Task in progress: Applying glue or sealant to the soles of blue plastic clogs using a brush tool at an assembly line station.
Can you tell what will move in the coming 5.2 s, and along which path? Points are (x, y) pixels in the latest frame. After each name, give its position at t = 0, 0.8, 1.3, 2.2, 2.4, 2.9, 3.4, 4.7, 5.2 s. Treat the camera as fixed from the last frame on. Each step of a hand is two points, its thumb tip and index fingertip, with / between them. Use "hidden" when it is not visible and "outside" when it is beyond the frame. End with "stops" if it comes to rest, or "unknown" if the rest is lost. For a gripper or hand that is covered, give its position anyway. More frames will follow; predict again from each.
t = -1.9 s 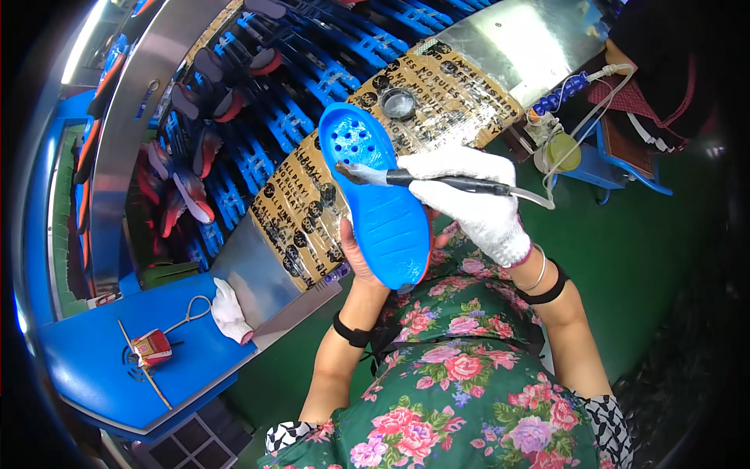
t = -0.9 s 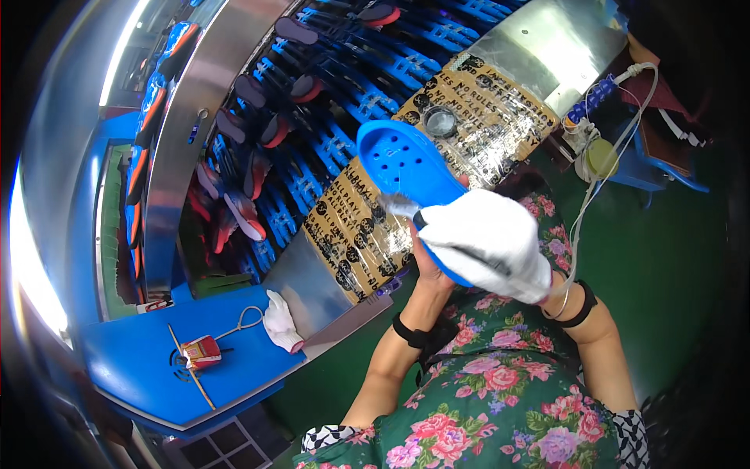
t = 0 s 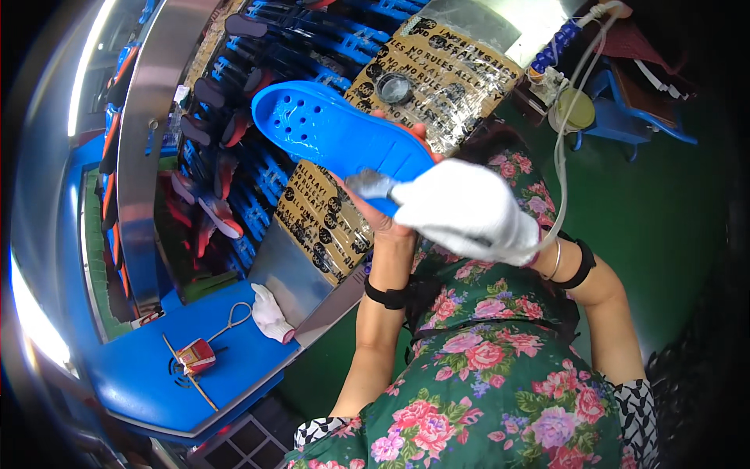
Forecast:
glue brush with feed tube: (401, 195) (427, 208) (426, 221) (435, 218) (457, 133) (463, 188) (476, 122) (483, 87) (487, 75)
blue shoe sole: (346, 143) (361, 139) (388, 141) (396, 131) (416, 151) (367, 139) hidden outside outside
left hand: (324, 176)/(377, 116) (312, 173)/(384, 115) (327, 167)/(413, 126) (338, 153)/(418, 131) (366, 161)/(440, 146) (313, 168)/(383, 127) unknown
right hand: (419, 224)/(405, 214) (439, 224)/(433, 209) (444, 237)/(433, 229) (450, 227)/(445, 214) (461, 143)/(455, 131) (474, 202)/(468, 188) (484, 128)/(473, 109) (480, 90)/(475, 80) (487, 73)/(480, 63)

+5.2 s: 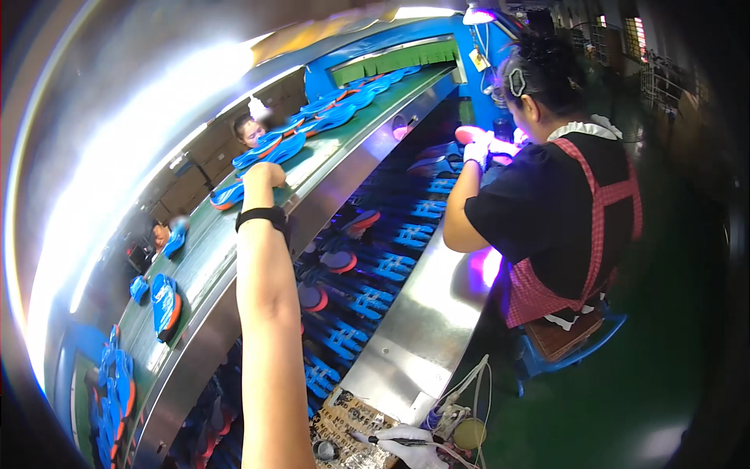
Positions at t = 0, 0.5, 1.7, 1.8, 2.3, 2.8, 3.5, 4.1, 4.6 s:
glue brush with feed tube: (384, 441) (371, 453) (360, 449) (361, 448) outside outside outside outside outside
blue shoe sole: (237, 191) (248, 197) (224, 446) outside outside outside outside outside outside
left hand: (280, 185)/(274, 186) (242, 218)/(233, 201) outside/(237, 421) outside/(289, 454) outside outside outside outside outside
right hand: (383, 441)/(379, 433) (374, 455)/(370, 449) (364, 450)/(360, 442) (363, 448)/(359, 440) outside outside outside outside outside

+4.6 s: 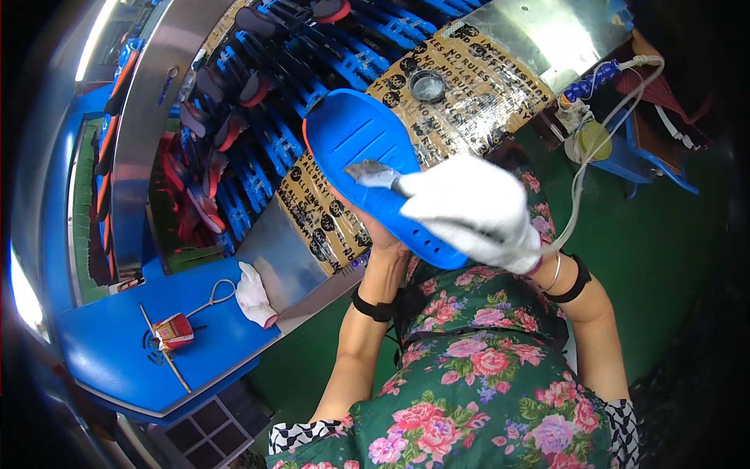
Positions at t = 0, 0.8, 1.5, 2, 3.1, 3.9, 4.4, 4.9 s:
glue brush with feed tube: (404, 185) (408, 228) (418, 251) (433, 245) (449, 180) (413, 146) (418, 175) (416, 202)
blue shoe sole: (377, 182) (352, 164) (349, 163) (372, 159) (362, 193) (408, 195) (400, 187) (377, 158)
left hand: (324, 196)/(387, 150) (304, 193)/(390, 161) (293, 180)/(365, 147) (308, 147)/(400, 133) (322, 202)/(361, 176) (373, 212)/(430, 179) (385, 206)/(427, 177) (363, 186)/(417, 141)
right hand: (427, 226)/(410, 211) (425, 254)/(414, 246) (435, 260)/(431, 253) (446, 265)/(439, 258) (462, 178)/(451, 167) (446, 210)/(427, 184) (443, 216)/(430, 193) (440, 223)/(430, 204)

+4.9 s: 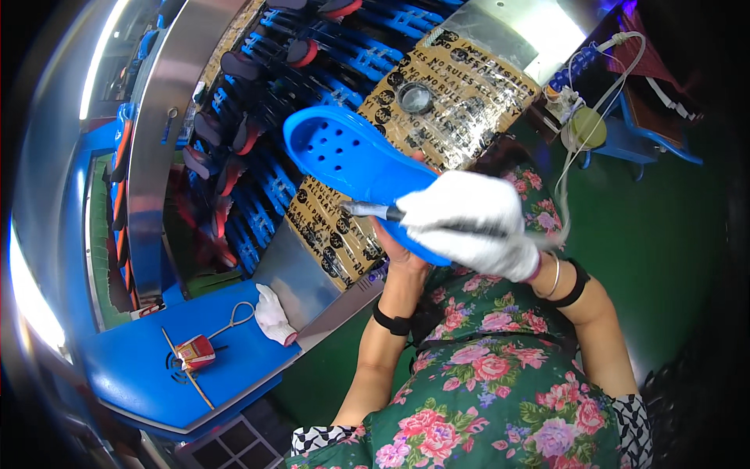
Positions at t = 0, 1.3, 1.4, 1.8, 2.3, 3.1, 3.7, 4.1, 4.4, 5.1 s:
glue brush with feed tube: (401, 215) (431, 223) (429, 225) (432, 228) (439, 245) (449, 228) (454, 195) (449, 256) (538, 197) (521, 160)
blue shoe sole: (369, 176) (362, 146) (362, 146) (382, 150) (421, 151) (412, 142) (413, 156) (391, 126) (369, 117) outside
left hand: (358, 204)/(407, 154) (328, 178)/(403, 129) (329, 176)/(406, 129) (329, 172)/(411, 130) (358, 156)/(434, 137) (366, 148)/(433, 134) (369, 169)/(421, 150) (343, 156)/(414, 121) (306, 148)/(391, 105) outside
right hand: (426, 231)/(413, 214) (443, 254)/(435, 242) (443, 247)/(437, 236) (451, 244)/(441, 234) (465, 270)/(447, 266) (463, 231)/(455, 217) (459, 205)/(448, 189) (464, 275)/(453, 264) (555, 205)/(541, 182) (525, 159)/(519, 148)

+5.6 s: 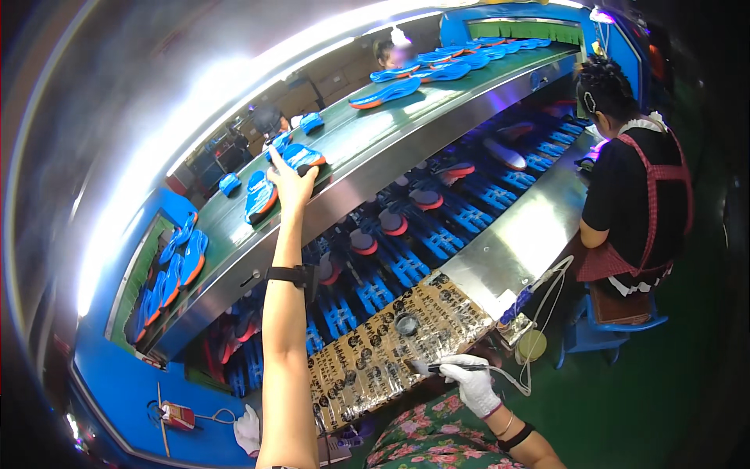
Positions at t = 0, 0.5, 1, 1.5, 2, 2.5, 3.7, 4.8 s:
glue brush with feed tube: (443, 368) (463, 348) (467, 322) (464, 329) (442, 350) (442, 343) (381, 340) (386, 365)
blue shoe sole: (384, 94) (384, 94) (391, 98) (410, 102) (402, 122) (366, 181) (392, 370) (374, 371)
left hand: (316, 168)/(267, 145) (401, 115)/(399, 97) (404, 98)/(418, 97) (415, 111)/(416, 107) (410, 150)/(389, 129) (338, 225)/(342, 199) (348, 366)/(382, 342) (341, 367)/(388, 356)
right hand: (444, 368)/(442, 361) (464, 350)/(462, 343) (469, 324)/(468, 315) (465, 332)/(464, 326) (441, 352)/(439, 345) (444, 343)/(443, 336) (392, 358)/(386, 346) (396, 382)/(390, 374)

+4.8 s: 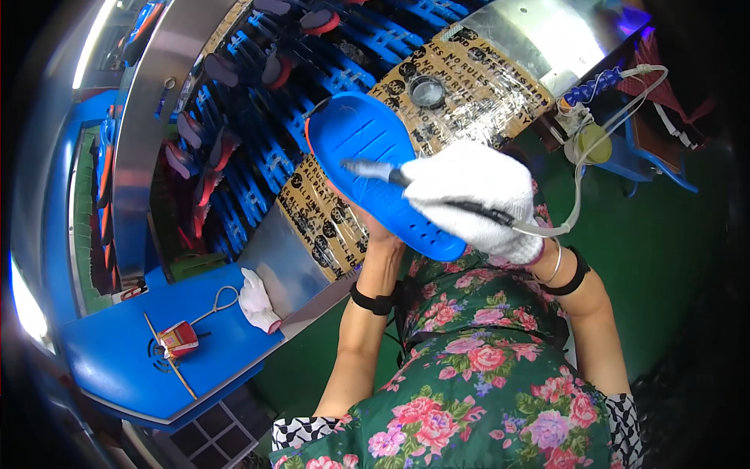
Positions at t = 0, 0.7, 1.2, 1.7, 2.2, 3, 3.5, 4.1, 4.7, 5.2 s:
glue brush with feed tube: (404, 178) (411, 194) (413, 237) (421, 222) (422, 254) (451, 186) (425, 159) (429, 151) (429, 189) (434, 197)
blue shoe sole: (377, 182) (353, 162) (346, 159) (354, 153) (399, 157) (389, 202) (409, 176) (412, 182) (383, 155) (379, 136)
left hand: (327, 191)/(394, 156) (303, 179)/(386, 147) (297, 172)/(368, 149) (294, 153)/(373, 120) (329, 127)/(425, 130) (345, 210)/(393, 184) (362, 196)/(437, 161) (392, 202)/(431, 170) (367, 182)/(408, 135) (345, 166)/(421, 120)
right hand: (427, 206)/(417, 194) (432, 227)/(420, 214) (436, 257)/(426, 248) (438, 248)/(426, 238) (441, 274)/(425, 272) (461, 184)/(452, 173) (445, 181)/(439, 151) (450, 185)/(437, 160) (445, 207)/(440, 186) (447, 229)/(435, 221)

